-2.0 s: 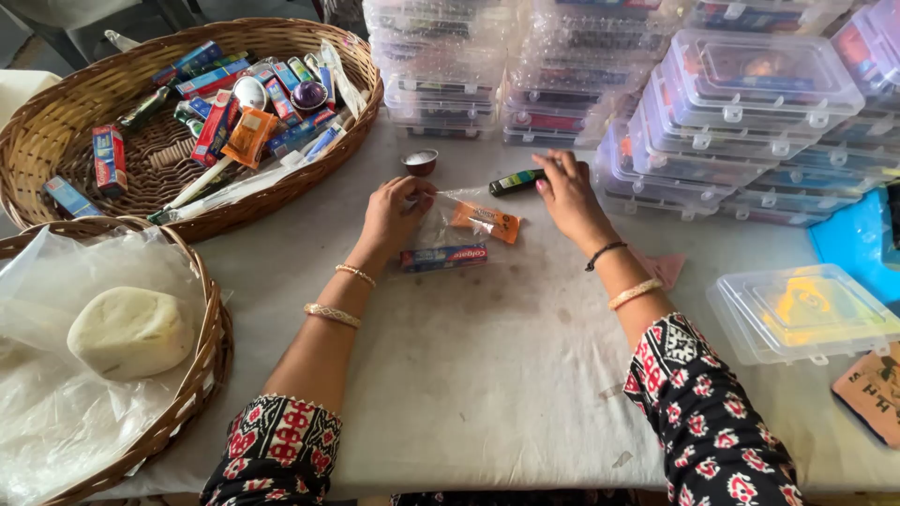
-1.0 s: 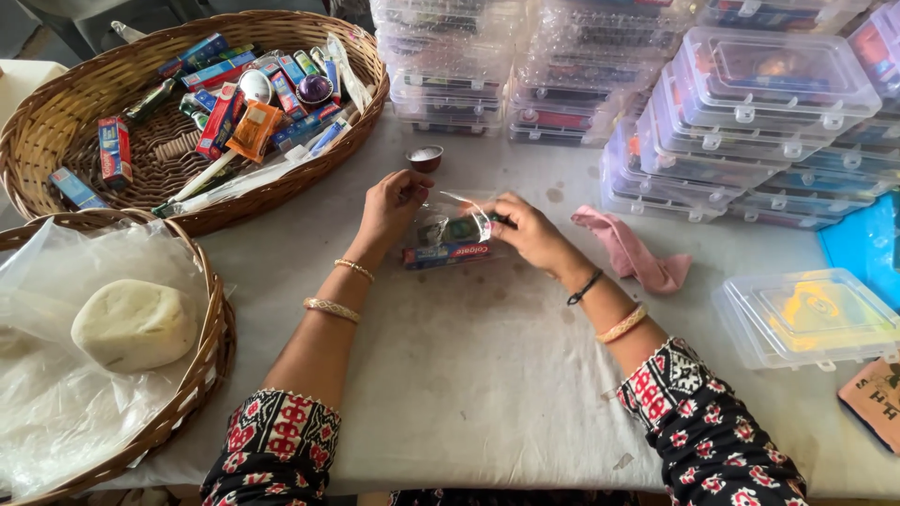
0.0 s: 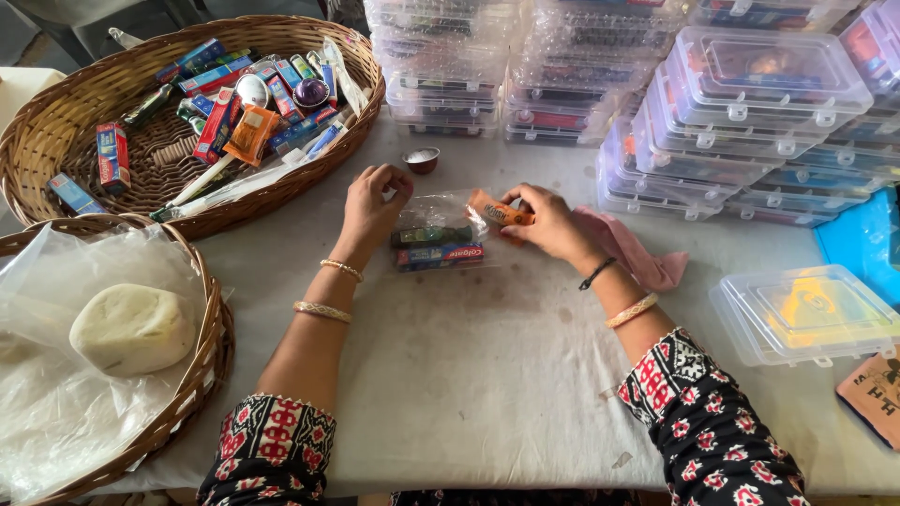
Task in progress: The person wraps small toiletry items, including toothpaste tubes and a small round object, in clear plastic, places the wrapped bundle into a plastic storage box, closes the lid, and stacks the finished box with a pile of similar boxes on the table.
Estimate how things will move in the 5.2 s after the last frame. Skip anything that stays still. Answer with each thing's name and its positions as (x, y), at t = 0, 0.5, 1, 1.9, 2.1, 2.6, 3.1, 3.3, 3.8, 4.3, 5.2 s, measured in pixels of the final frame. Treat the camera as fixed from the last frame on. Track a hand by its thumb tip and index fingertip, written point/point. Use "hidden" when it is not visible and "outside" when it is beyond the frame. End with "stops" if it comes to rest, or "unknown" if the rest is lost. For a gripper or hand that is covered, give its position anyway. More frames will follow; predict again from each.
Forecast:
clear plastic pouch with toothpaste box: (440, 232) (442, 232) (442, 233) (439, 233) (440, 236) (440, 237) (443, 237) (442, 237) (439, 237) (430, 248) (430, 248)
orange soap packet: (498, 212) (541, 204) (538, 201) (506, 203) (471, 209) (424, 215) (430, 238) stops
small round brown cup: (420, 160) (420, 160) (420, 160) (420, 160) (420, 160) (420, 160) (420, 160) (420, 160) (420, 160) (420, 163) (458, 208)
left hand: (409, 189)/(406, 182) (415, 196)/(411, 187) (405, 196)/(403, 183) (398, 192)/(401, 179) (398, 189)/(402, 177) (400, 191)/(401, 180) (400, 193)/(402, 183) (400, 193)/(403, 184) (401, 192)/(404, 184) (418, 192)/(423, 148) (441, 210)/(445, 189)
right hand: (503, 230)/(505, 202) (549, 199)/(540, 185) (551, 210)/(543, 186) (534, 197)/(537, 176) (497, 209)/(511, 191) (465, 236)/(463, 200) (483, 211)/(493, 202) (481, 226)/(490, 202) (471, 230)/(475, 200) (496, 201)/(494, 194) (516, 200)/(508, 174)

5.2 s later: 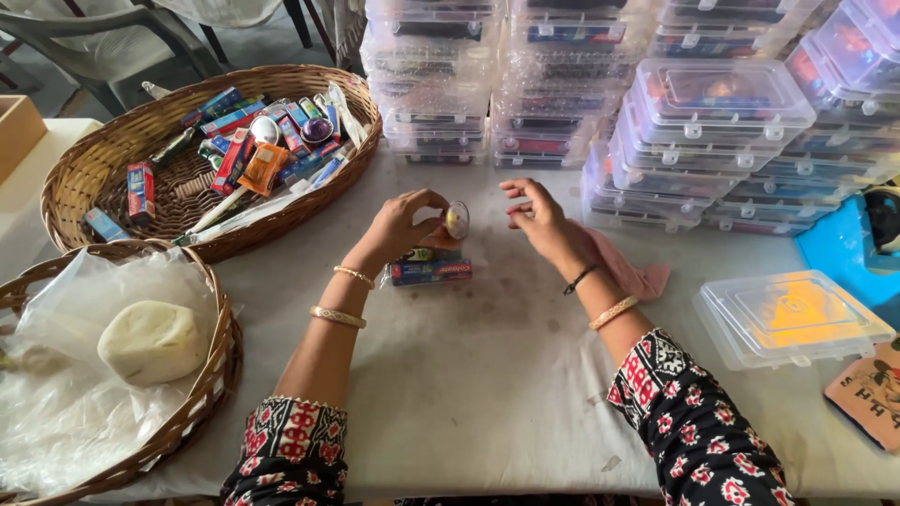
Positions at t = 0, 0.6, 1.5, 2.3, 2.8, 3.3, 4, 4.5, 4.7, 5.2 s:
clear plastic pouch with toothpaste box: (430, 263) (432, 258) (433, 256) (436, 255) (402, 247) (401, 250) (421, 240) stops
small round brown cup: (456, 219) (510, 219) (469, 235) (448, 234) hidden hidden (440, 220) stops
pink cloth: (624, 270) (624, 270) (624, 270) (624, 270) (624, 270) (682, 284) (756, 302) (595, 278) (600, 268) (608, 250)
clear plastic hinged box: (790, 318) (790, 318) (790, 318) (790, 318) (790, 318) (790, 318) (752, 317) (580, 309) (556, 315) (581, 303)
left hand: (440, 222)/(444, 203) (440, 229)/(444, 211) (424, 207)/(430, 210) (434, 211)/(434, 210) (486, 251)/(466, 212) (485, 261)/(476, 224) (549, 277)/(550, 247) (549, 294)/(542, 238) (547, 296)/(536, 239) (558, 350)/(566, 262)
right hand: (512, 212)/(503, 188) (502, 236)/(507, 210) (473, 250)/(481, 221) (476, 236)/(480, 220) (502, 219)/(507, 200) (561, 275)/(554, 240) (789, 297)/(821, 278) (625, 255)/(619, 242) (547, 261)/(548, 244) (604, 236)/(614, 247)

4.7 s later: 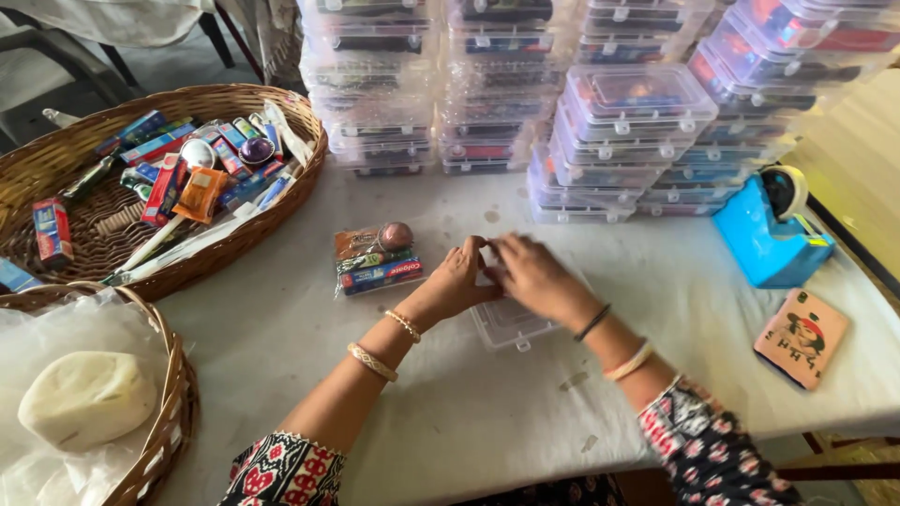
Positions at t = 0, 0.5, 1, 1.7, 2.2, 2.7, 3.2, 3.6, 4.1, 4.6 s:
clear plastic pouch with toothpaste box: (377, 261) (377, 261) (377, 261) (377, 261) (377, 261) (377, 261) (377, 261) (377, 261) (377, 261) (359, 243)
pink cloth: (551, 263) (557, 244) (562, 217) (476, 279) (541, 217) (553, 224) (480, 255) (512, 236) (532, 260) (630, 247)
clear plastic hinged box: (515, 312) (537, 297) (523, 245) (484, 192) (488, 234) (497, 239) (496, 242) stops
left hand: (504, 295)/(488, 242) (520, 345)/(519, 261) (503, 275)/(492, 232) (446, 214)/(459, 203) (438, 218)/(455, 210) (463, 240)/(446, 198) (444, 236)/(453, 204) (446, 249)/(451, 195) (442, 244)/(458, 195) (427, 277)/(427, 226)
right hand: (501, 261)/(500, 245) (551, 232)/(561, 242) (568, 206)/(553, 207) (488, 276)/(476, 261) (525, 245)/(544, 195) (559, 236)/(550, 214) (481, 302)/(471, 265) (510, 262)/(502, 246) (526, 239)/(528, 246) (556, 227)/(569, 229)

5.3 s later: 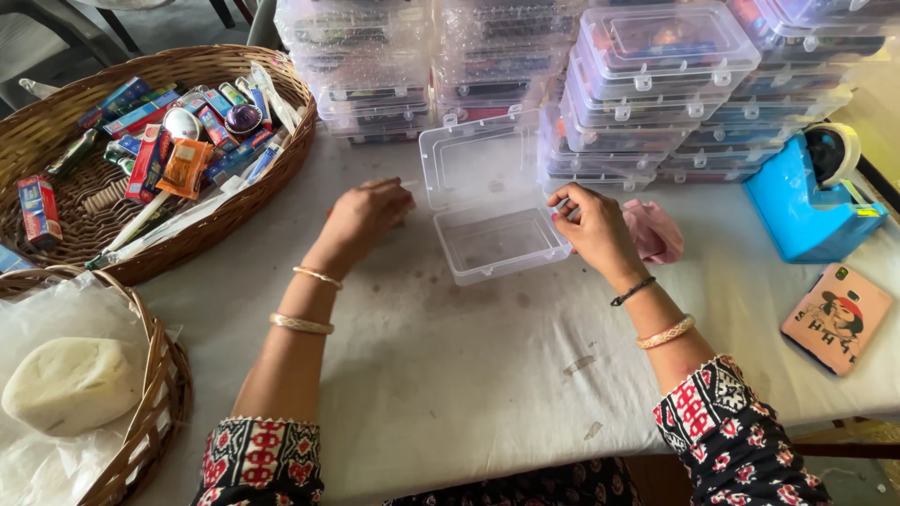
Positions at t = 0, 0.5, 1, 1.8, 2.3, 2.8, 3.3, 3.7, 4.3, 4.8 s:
clear plastic pouch with toothpaste box: (350, 199) (353, 174) (486, 178) (483, 235) (484, 235) (467, 236) (484, 239) (487, 241) (485, 242) (465, 238)
small dark green bottle: hidden (343, 185) hidden hidden hidden hidden hidden hidden hidden (454, 244)
orange soap packet: (341, 172) (341, 134) hidden hidden hidden (446, 216) (468, 217) (464, 219) (459, 221) (455, 222)
small round brown cup: hidden (371, 147) (423, 178) (486, 216) (482, 215) (491, 215) (499, 216) stops
clear plastic hinged box: (495, 218) (474, 211) (470, 203) stops
left hand: (405, 207)/(408, 195) (310, 119)/(349, 128) (489, 198)/(493, 185) (476, 251)/(486, 225) (475, 260)/(467, 250) (470, 273)/(478, 239) (476, 254)/(465, 248) (480, 252)/(486, 217) (476, 253)/(480, 222) (421, 180)/(373, 129)
right hand: (555, 217)/(553, 204) (526, 223)/(526, 210) (542, 202)/(515, 172) (535, 207)/(526, 205) (505, 236)/(509, 219) (483, 241)/(479, 215) (511, 236)/(514, 229) (515, 241)/(518, 229) outside/(856, 434) (778, 358)/(742, 359)

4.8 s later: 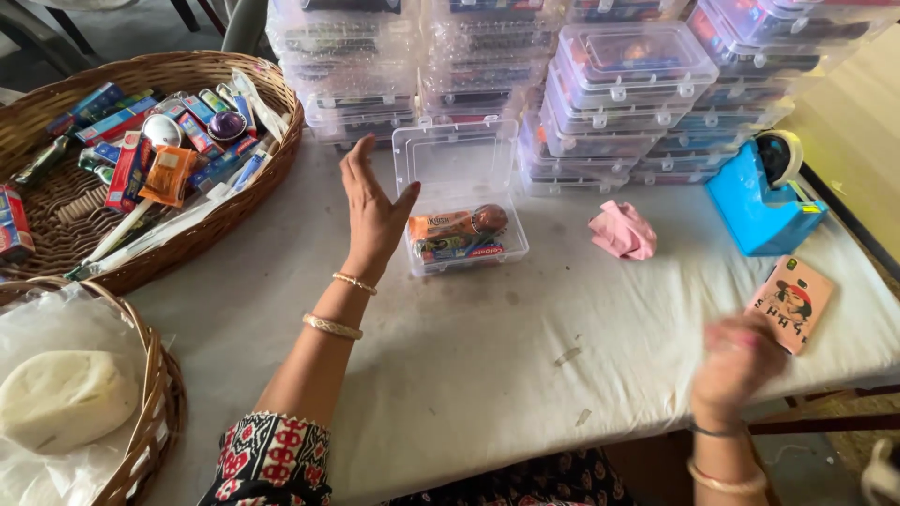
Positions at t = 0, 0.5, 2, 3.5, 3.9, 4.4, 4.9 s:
clear plastic hinged box: (461, 208) (461, 208) (461, 208) (465, 235) stops
left hand: (414, 184)/(369, 135) (428, 205)/(396, 138) (436, 233)/(436, 208) (456, 283)/(454, 217) (443, 283)/(453, 220) (443, 280)/(452, 224) (442, 274)/(454, 230)
right hand: (750, 337)/(717, 342) (478, 251)/(470, 215) (503, 255)/(497, 237) (510, 269)/(525, 238) (508, 274)/(524, 236) (500, 269)/(515, 240) (498, 264)/(510, 235)

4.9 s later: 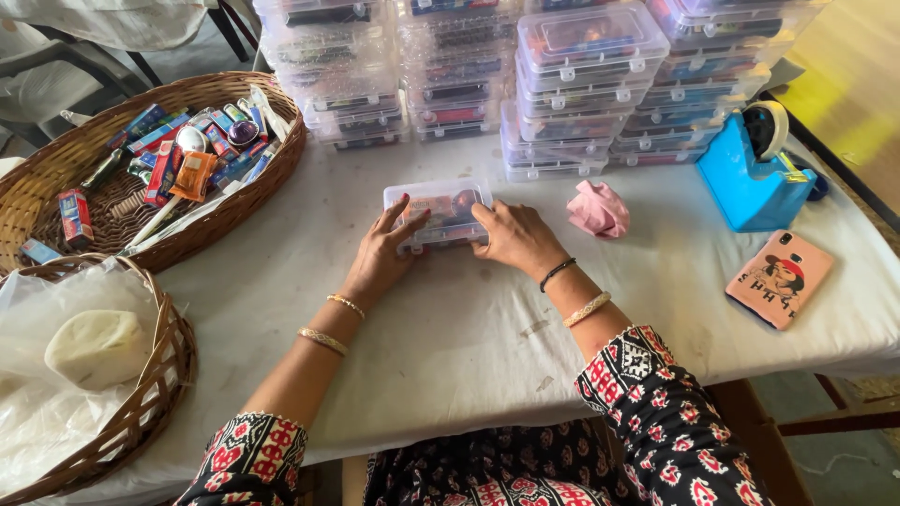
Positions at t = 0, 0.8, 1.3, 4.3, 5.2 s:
clear plastic hinged box: (439, 214) (584, 44) hidden hidden (619, 43)
clear plastic hinged box: hidden hidden hidden (832, 384) (672, 200)
left hand: (422, 254)/(429, 211) (564, 56)/(563, 11) unknown
right hand: (475, 243)/(484, 215) (611, 325)/(623, 334) (806, 416)/(800, 440) (841, 345)/(839, 323) (588, 212)/(593, 182)

